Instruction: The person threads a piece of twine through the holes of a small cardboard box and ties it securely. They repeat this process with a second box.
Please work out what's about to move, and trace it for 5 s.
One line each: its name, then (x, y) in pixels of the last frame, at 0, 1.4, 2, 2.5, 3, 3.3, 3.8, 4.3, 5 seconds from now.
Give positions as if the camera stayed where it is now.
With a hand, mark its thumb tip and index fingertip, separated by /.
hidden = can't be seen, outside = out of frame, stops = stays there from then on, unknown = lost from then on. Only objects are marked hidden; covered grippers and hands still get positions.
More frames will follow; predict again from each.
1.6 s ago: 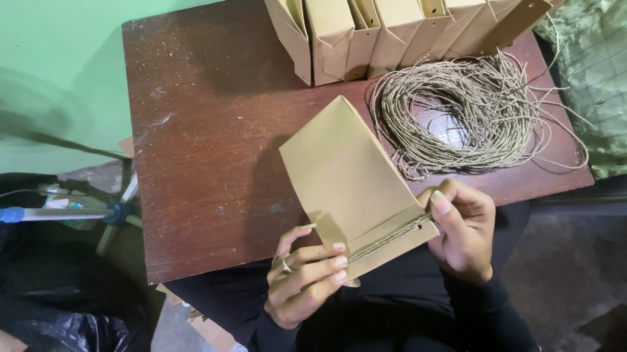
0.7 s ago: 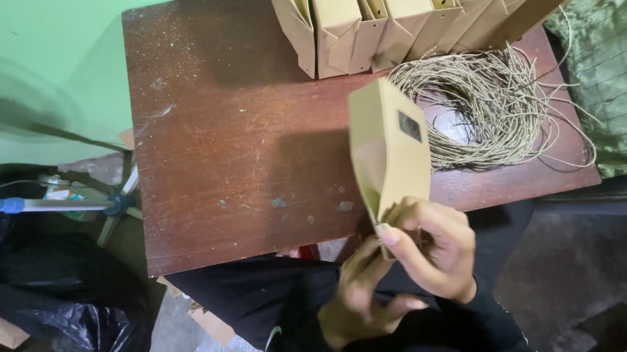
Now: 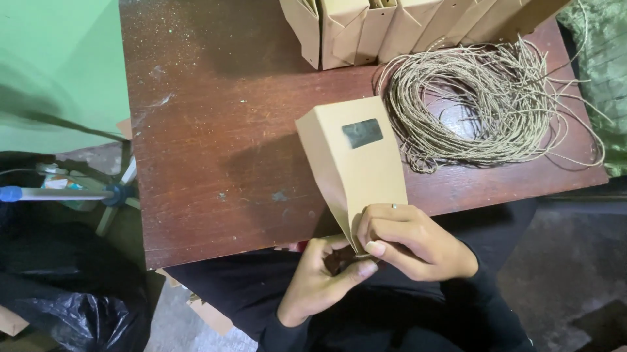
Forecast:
small cardboard box with window: (357, 171) (322, 168) (319, 159) (317, 149) stops
piece of twine: (361, 255) (367, 230) (352, 222) (356, 213) (357, 212) (358, 213) stops
left hand: (377, 264)/(383, 255) (347, 231)/(352, 259) (334, 215)/(319, 231) (344, 225)/(340, 227) (338, 219)/(339, 223) (335, 217)/(342, 225) (337, 214)/(345, 232) (342, 215)/(348, 231) (342, 212)/(346, 225)
right hand: (370, 244)/(376, 256) (373, 230)/(378, 227) (359, 215)/(373, 215) (365, 214)/(373, 209) (367, 214)/(368, 210) (373, 215)/(372, 212) (375, 214)/(376, 212) (375, 213)/(375, 211) (370, 213)/(374, 207)

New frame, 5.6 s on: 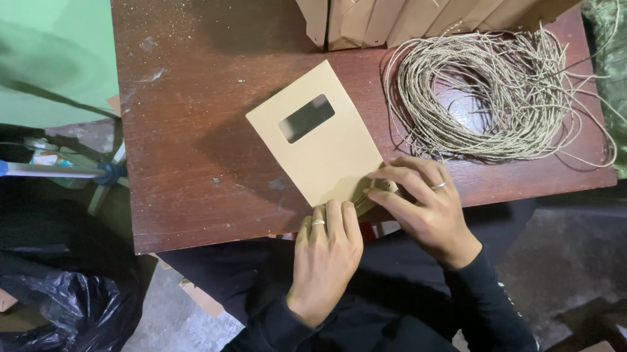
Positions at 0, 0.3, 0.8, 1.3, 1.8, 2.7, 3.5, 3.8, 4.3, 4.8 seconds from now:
small cardboard box with window: (316, 140) (317, 140) (316, 140) (325, 144) (335, 162) (347, 166) (336, 147) (334, 145) (336, 150) (339, 153)
piece of twine: (362, 200) (359, 200) (356, 210) (352, 220) (347, 232) (368, 252) (368, 226) (367, 223) (367, 227) (366, 230)
left hand: (340, 206)/(342, 216) (340, 206)/(342, 216) (343, 218)/(342, 200) (340, 218)/(342, 224) (344, 231)/(337, 240) (368, 245)/(356, 258) (353, 218)/(355, 229) (360, 222)/(355, 223) (332, 220)/(347, 233) (353, 221)/(351, 235)
right hand: (376, 190)/(371, 190) (371, 194)/(366, 192) (361, 201)/(362, 195) (369, 220)/(364, 202) (374, 227)/(375, 229) (382, 238)/(374, 230) (378, 213)/(378, 210) (373, 217)/(377, 213) (378, 216)/(378, 218) (369, 224)/(377, 218)

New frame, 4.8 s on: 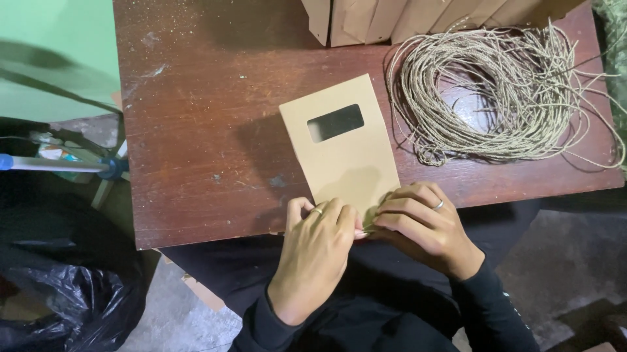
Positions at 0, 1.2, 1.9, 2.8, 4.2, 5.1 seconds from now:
left hand: (355, 220)/(352, 234) (343, 218)/(354, 228) (346, 218)/(353, 228) (350, 216)/(352, 235) (346, 217)/(351, 229) (359, 228)/(358, 217)
right hand: (370, 223)/(379, 217) (382, 212)/(378, 213) (377, 217)/(379, 211) (375, 205)/(378, 212) (377, 208)/(377, 211) (377, 217)/(375, 212)

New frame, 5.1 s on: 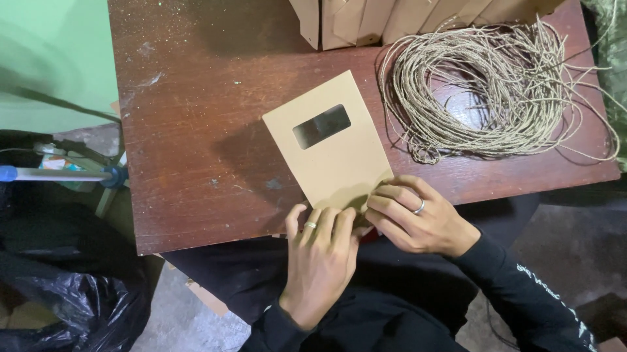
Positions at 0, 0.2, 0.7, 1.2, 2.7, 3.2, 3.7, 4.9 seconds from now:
small cardboard box with window: (330, 149) (333, 151) (334, 156) (344, 173) (246, 148) outside (149, 257) hidden
piece of twine: hidden hidden (360, 231) (360, 242) (258, 241) (43, 279) hidden hidden
left hand: (355, 226)/(354, 216) (345, 227)/(358, 215) (356, 227)/(348, 240) (341, 231)/(329, 250) (258, 246)/(276, 259) (37, 280)/(58, 275) (176, 271)/(179, 270) (47, 232)/(36, 224)
right hand: (372, 215)/(370, 210) (375, 219)/(368, 213) (385, 228)/(371, 222) (389, 239)/(380, 232) (367, 235)/(379, 225) (408, 185)/(413, 179) (402, 172)/(406, 176) (413, 165)/(418, 161)

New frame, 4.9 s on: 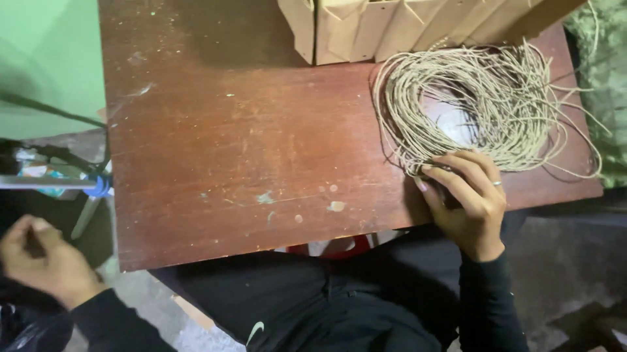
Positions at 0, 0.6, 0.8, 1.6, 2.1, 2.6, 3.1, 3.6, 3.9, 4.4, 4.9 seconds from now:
small cardboard box with window: (298, 27) (298, 27) (298, 27) (217, 23) (323, 163) (417, 161) (404, 162) stops
piece of twine: hidden hidden hidden (430, 178) (436, 179) (484, 188) (451, 208) (489, 322) (501, 298) (453, 262) (400, 261)
left hand: (40, 227)/(30, 218) (287, 46)/outside (310, 43)/outside (146, 13)/outside (415, 137)/(400, 156) (461, 174)/(466, 170) outside/(492, 267) (462, 302)/(409, 277) (381, 286)/(355, 268) (324, 232)/(309, 242) (326, 200)/(308, 202)
right hand: (420, 174)/(425, 170) (441, 172)/(448, 168) (444, 170)/(447, 168) (435, 172)/(440, 179) (440, 175)/(448, 186) (486, 209)/(478, 212) (444, 304)/(436, 293) outside/(568, 346) outside/(621, 318) (623, 287)/outside (523, 260)/(537, 254)

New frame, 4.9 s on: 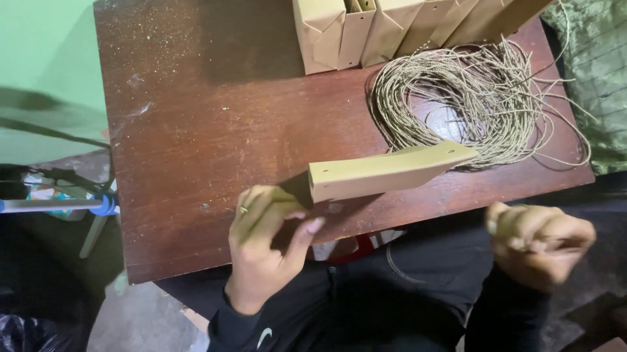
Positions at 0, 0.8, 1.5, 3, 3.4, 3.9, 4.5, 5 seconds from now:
small cardboard box with window: (385, 173) (418, 194) (426, 212) (422, 215) (421, 213) (423, 216) (429, 223) (316, 199)
piece of twine: (402, 269) (387, 245) (397, 243) (339, 224) (352, 223) (332, 226) (341, 236) (328, 235)
left hand: (318, 218)/(301, 221) (367, 218)/(346, 214) (380, 234)/(357, 234) (215, 223)/(226, 201) (343, 215)/(373, 197) (261, 209)/(229, 245) (406, 279)/(408, 209) (247, 220)/(272, 203)
right hand: (523, 258)/(537, 251) (414, 264)/(422, 253) (416, 261)/(428, 251) (407, 256)/(418, 238) (399, 243)/(413, 240) (403, 244)/(414, 246) (389, 264)/(411, 247) (414, 255)/(419, 243)

